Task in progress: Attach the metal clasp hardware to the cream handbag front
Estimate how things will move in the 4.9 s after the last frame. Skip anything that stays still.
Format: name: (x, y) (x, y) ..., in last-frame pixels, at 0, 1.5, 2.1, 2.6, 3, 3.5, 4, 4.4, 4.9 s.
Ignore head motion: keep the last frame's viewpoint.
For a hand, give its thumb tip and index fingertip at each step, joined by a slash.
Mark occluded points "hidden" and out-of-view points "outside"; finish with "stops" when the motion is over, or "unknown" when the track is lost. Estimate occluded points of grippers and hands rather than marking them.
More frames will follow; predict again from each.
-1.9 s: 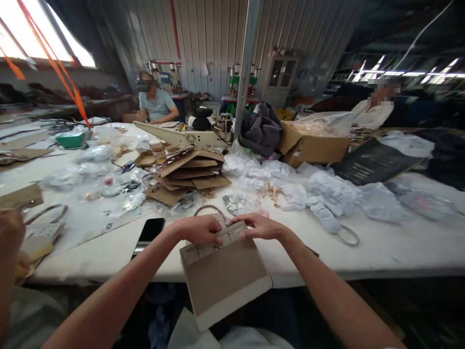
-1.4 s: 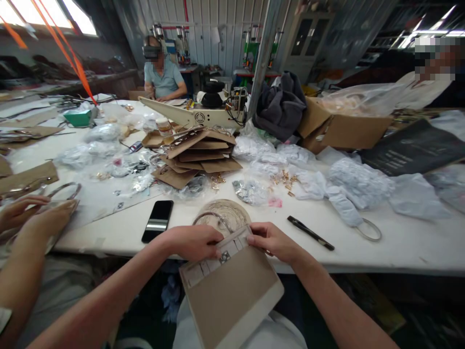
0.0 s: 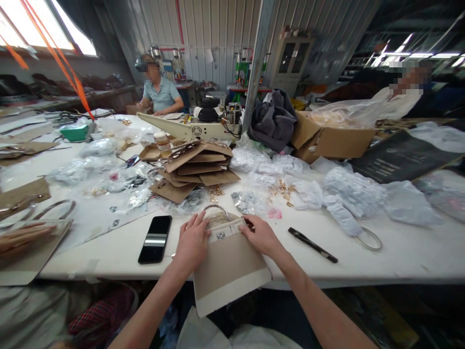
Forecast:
left hand: (207, 229)/(212, 221) (225, 238)/(224, 220) (228, 241)/(221, 221) (230, 250)/(224, 224) (232, 247)/(224, 224) (233, 246)/(225, 223) (237, 254)/(231, 228) (251, 268)/(233, 233) (250, 267)/(233, 234)
right hand: (241, 226)/(240, 218) (235, 228)/(234, 219) stops

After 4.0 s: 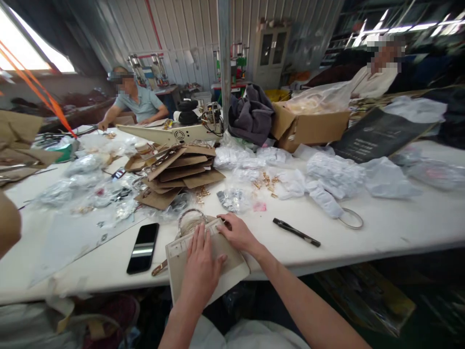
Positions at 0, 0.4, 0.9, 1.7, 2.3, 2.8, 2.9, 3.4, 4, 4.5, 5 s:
cream handbag front panel: (206, 260) (207, 264) (206, 263) (208, 264) (208, 264) (206, 266) (207, 265) (206, 266) (204, 264) (199, 269) (196, 271)
left hand: (220, 253)/(211, 229) (234, 265)/(214, 234) (234, 264)/(213, 234) (234, 266)/(211, 236) (231, 265)/(209, 235) (231, 265)/(208, 236) (231, 265)/(209, 236) (232, 266)/(208, 236) (219, 261)/(211, 236) (168, 253)/(170, 243) (168, 253)/(173, 244)
right hand: (219, 227)/(215, 218) (219, 227)/(216, 217) (218, 227)/(215, 217) (183, 208)/(178, 209) (183, 209)/(181, 209) (181, 204)/(180, 204) (181, 203)/(179, 203) (187, 210)/(185, 214) (195, 208)/(200, 209) (205, 236)/(201, 235) (175, 257)/(175, 255)

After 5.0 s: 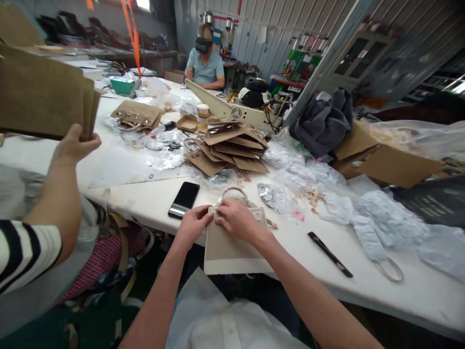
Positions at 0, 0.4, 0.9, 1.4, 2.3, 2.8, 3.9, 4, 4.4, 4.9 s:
cream handbag front panel: (235, 240) (236, 242) (237, 241) (237, 242) (238, 242) (237, 241) (235, 215) (236, 211) (241, 219) (250, 235)
left hand: (215, 213)/(216, 208) (216, 216)/(216, 211) (215, 217)/(216, 207) (217, 217)/(218, 209) (218, 217)/(218, 208) (218, 217)/(219, 209) (216, 201)/(210, 194) unknown
right hand: (218, 220)/(219, 218) (220, 218)/(217, 220) (220, 217)/(217, 221) (223, 210)/(217, 213) (222, 211)/(218, 211) (221, 211)/(216, 213) (247, 225)/(243, 221) (243, 220)/(241, 220) unknown

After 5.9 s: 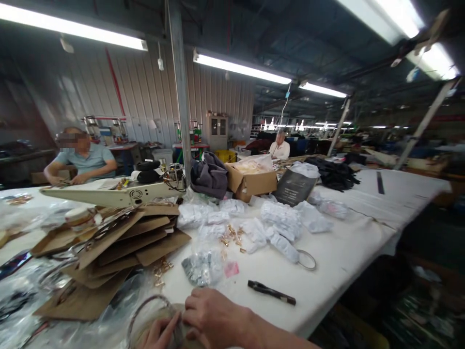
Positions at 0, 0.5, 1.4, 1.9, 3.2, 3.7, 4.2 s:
cream handbag front panel: (160, 330) outside outside outside outside hidden hidden
flat black metal tool: (272, 292) (272, 292) (272, 292) (272, 292) (260, 284) (250, 286) (237, 289)
right hand: (187, 342)/(190, 326) (186, 339)/(192, 329) (187, 321)/(180, 329) (186, 327)/(179, 327) (251, 291)/(253, 288) unknown

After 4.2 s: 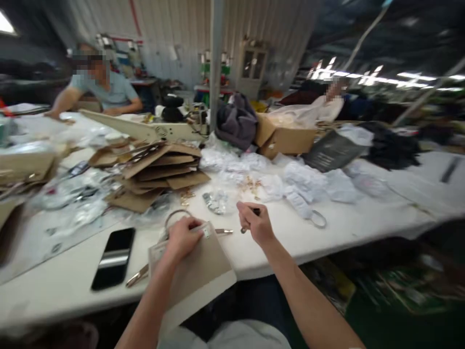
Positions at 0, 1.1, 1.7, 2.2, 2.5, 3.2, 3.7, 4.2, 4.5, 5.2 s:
cream handbag front panel: hidden (194, 273) (194, 273) (193, 272) (193, 273) (194, 272) (192, 272) (193, 273) (192, 274) (181, 281)
flat black metal tool: (251, 218) (201, 230) (203, 231) (201, 231) (200, 228) (202, 233) (199, 215) (199, 229) (204, 230) (199, 228)
right hand: (238, 201)/(245, 219) (193, 212)/(202, 230) (191, 217)/(204, 232) (192, 208)/(206, 225) (187, 192)/(202, 206) (194, 217)/(205, 234) (187, 187)/(204, 204) (186, 208)/(201, 223) (195, 208)/(206, 226) (195, 207)/(202, 221)

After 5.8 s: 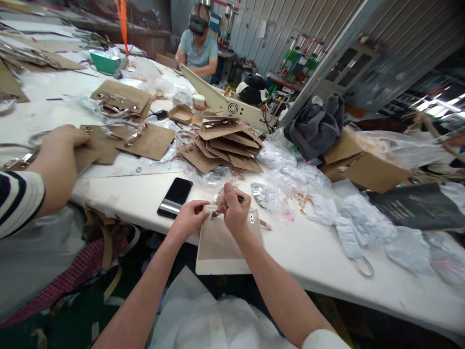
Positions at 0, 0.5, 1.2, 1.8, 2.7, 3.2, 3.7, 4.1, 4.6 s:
flat black metal tool: (227, 206) (217, 201) (221, 204) (216, 205) (226, 197) (219, 205) (221, 207) (284, 211) hidden
left hand: (211, 211)/(211, 204) (209, 213)/(213, 206) (209, 216)/(213, 208) (210, 216)/(213, 205) (211, 216)/(212, 204) (210, 216)/(211, 205) (210, 214)/(212, 205) (209, 213)/(211, 206) (205, 212)/(203, 214)
right hand: (228, 184)/(226, 207) (214, 179)/(218, 200) (218, 182)/(222, 203) (215, 168)/(223, 188) (229, 167)/(232, 190) (216, 182)/(218, 204) (218, 185)/(218, 208) (272, 183)/(277, 203) (275, 226)/(276, 233)

